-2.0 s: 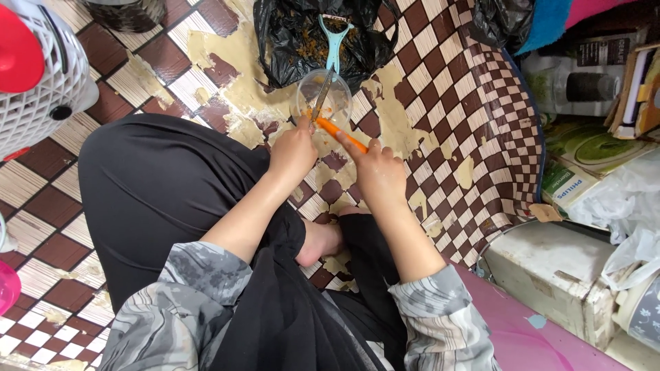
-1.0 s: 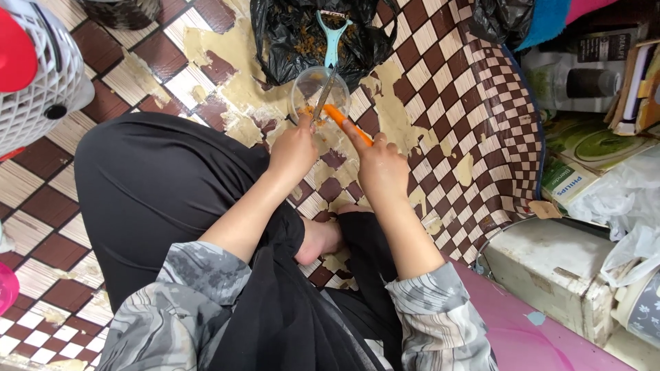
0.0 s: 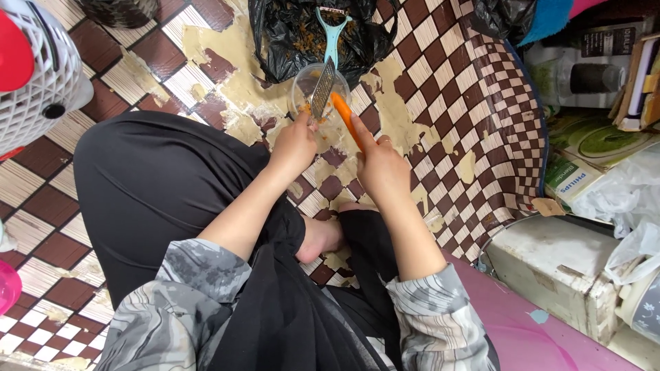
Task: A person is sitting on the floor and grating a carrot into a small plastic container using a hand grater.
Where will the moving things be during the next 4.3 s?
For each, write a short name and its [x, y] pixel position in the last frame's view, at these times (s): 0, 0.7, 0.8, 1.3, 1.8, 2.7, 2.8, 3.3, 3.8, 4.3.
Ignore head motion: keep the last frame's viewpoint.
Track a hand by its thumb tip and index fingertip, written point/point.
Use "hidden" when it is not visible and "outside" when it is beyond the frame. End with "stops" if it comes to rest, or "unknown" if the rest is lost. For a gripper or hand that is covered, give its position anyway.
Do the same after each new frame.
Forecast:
peeled orange carrot: [351, 124] [325, 138] [323, 134] [321, 133] [323, 132] [330, 134] [334, 136] [347, 127] [340, 135] [342, 119]
metal hand grater: [322, 91] [330, 103] [325, 101] [325, 100] [329, 98] [325, 103] [326, 105] [323, 95] stops
left hand: [309, 129]/[313, 129] [329, 124]/[329, 135] [328, 121]/[327, 131] [323, 121]/[323, 133] [327, 122]/[326, 137] [333, 142]/[324, 141] [331, 148]/[326, 143] [314, 133]/[323, 134] stops
right hand: [361, 157]/[354, 118] [348, 143]/[344, 131] [368, 133]/[361, 125] [328, 141]/[331, 140] [369, 110]/[368, 113] [338, 124]/[328, 132] [337, 127]/[327, 135] [348, 162]/[357, 135] [347, 161]/[355, 139] [346, 145]/[352, 123]

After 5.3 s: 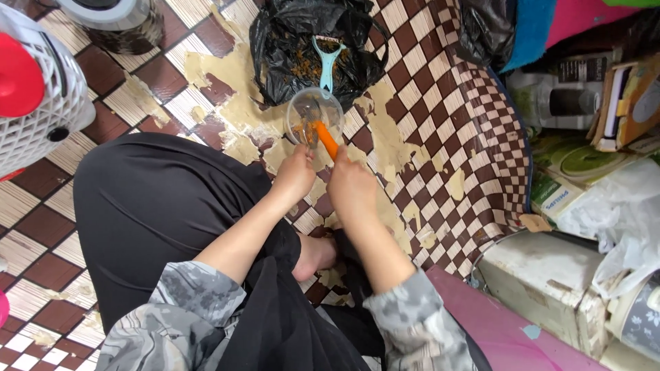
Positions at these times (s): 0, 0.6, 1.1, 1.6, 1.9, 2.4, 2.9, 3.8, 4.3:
right hand: [344, 172]/[345, 148] [338, 187]/[340, 160] [346, 164]/[346, 141] [341, 179]/[340, 156] [338, 180]/[338, 156] [344, 156]/[344, 135] [340, 177]/[339, 152] [343, 162]/[344, 139] [340, 172]/[338, 151]

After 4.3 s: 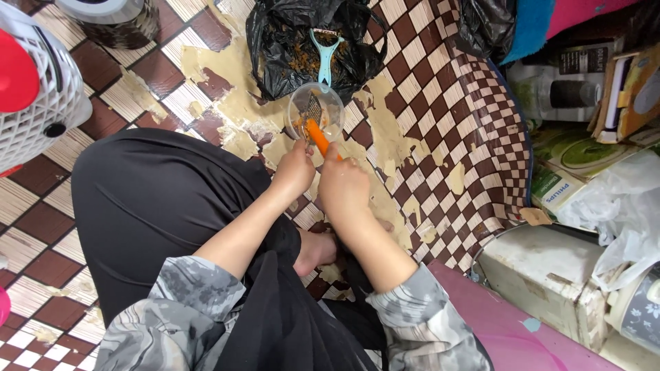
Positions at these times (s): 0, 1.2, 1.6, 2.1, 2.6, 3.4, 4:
peeled orange carrot: [326, 149] [333, 130] [330, 144] [343, 144] [333, 152] [330, 142] [324, 153]
right hand: [338, 167]/[335, 146] [344, 149]/[344, 129] [355, 165]/[343, 141] [357, 179]/[365, 156] [339, 185]/[347, 157] [335, 168]/[339, 144] [329, 177]/[333, 152]

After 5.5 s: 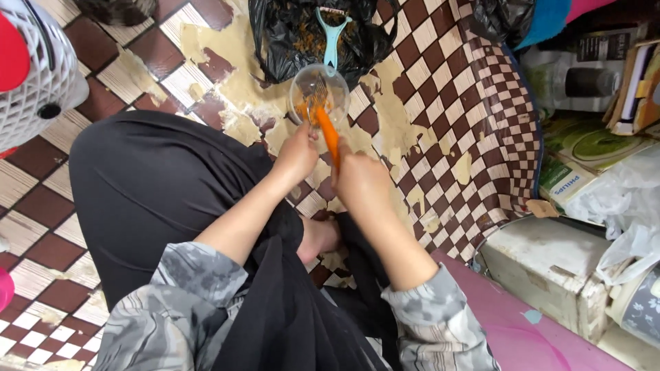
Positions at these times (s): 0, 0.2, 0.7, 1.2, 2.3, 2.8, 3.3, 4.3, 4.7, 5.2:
peeled orange carrot: [332, 141] [340, 127] [339, 142] [342, 131] [345, 127] [346, 112] [344, 123] [345, 139] stops
metal hand grater: [317, 102] [318, 104] [317, 97] [318, 93] [320, 93] [317, 92] [315, 92] [323, 79] [315, 43] [324, 41]
left hand: [310, 142]/[316, 139] [313, 149]/[317, 145] [306, 137]/[311, 134] [302, 133]/[307, 130] [303, 133]/[308, 130] [302, 134]/[307, 130] [300, 131]/[305, 129] [305, 119]/[298, 128] [301, 102]/[286, 110] [302, 102]/[295, 104]
right hand: [339, 168]/[343, 142] [347, 148]/[353, 125] [364, 158]/[353, 144] [371, 152]/[354, 136] [372, 141]/[353, 124] [372, 134]/[356, 115] [369, 145]/[353, 126] [343, 165]/[354, 140] stops

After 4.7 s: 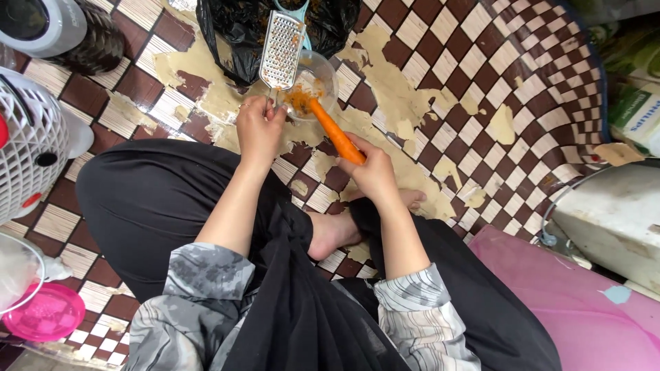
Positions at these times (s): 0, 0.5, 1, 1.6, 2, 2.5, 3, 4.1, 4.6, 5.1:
peeled orange carrot: [336, 134] [339, 135] [363, 151] [450, 235] [451, 220] [367, 139] [318, 156] [315, 173] [298, 177] [297, 186]
metal hand grater: [282, 50] [291, 45] [307, 68] [365, 91] [332, 54] [299, 67] [210, 108] [262, 150] [264, 153] [267, 145]
small clear plastic container: [307, 87] [314, 91] [329, 118] [379, 150] [364, 122] [331, 125] [272, 139] [270, 185] stops
left hand: [284, 111]/[270, 123] [286, 110]/[278, 115] [295, 138]/[288, 142] [337, 176]/[323, 185] [310, 146]/[301, 158] [294, 135]/[288, 143] [252, 163]/[248, 170] [277, 182]/[278, 182] [274, 187]/[276, 186] [280, 183]/[278, 179]
right hand: [336, 161]/[347, 134] [337, 163]/[348, 136] [366, 179]/[376, 153] [454, 274]/[459, 223] [458, 263]/[459, 209] [372, 171]/[377, 139] [332, 184]/[330, 150] [327, 198]/[330, 166] [312, 200]/[315, 172] [306, 211]/[312, 182]

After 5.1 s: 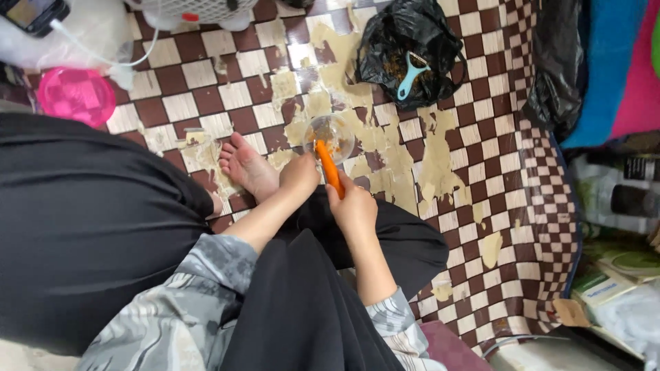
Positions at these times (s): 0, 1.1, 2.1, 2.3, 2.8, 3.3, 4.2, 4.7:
peeled orange carrot: [331, 169] [347, 172] [344, 170] [350, 164] [347, 168] [360, 164] [347, 168] [353, 166]
metal hand grater: [321, 139] [335, 144] [335, 142] [336, 143] [335, 139] [341, 144] [332, 137] [337, 135]
left hand: [311, 169]/[310, 167] [333, 173]/[331, 169] [337, 173]/[329, 161] [337, 176]/[332, 169] [336, 173]/[327, 158] [343, 178]/[340, 174] [327, 172]/[323, 163] [326, 169]/[325, 161]
right hand: [327, 188]/[341, 175] [346, 188]/[360, 177] [343, 188]/[356, 175] [349, 180]/[362, 167] [346, 185]/[359, 172] [358, 177]/[370, 167] [358, 190]/[360, 170] [370, 188]/[365, 167]

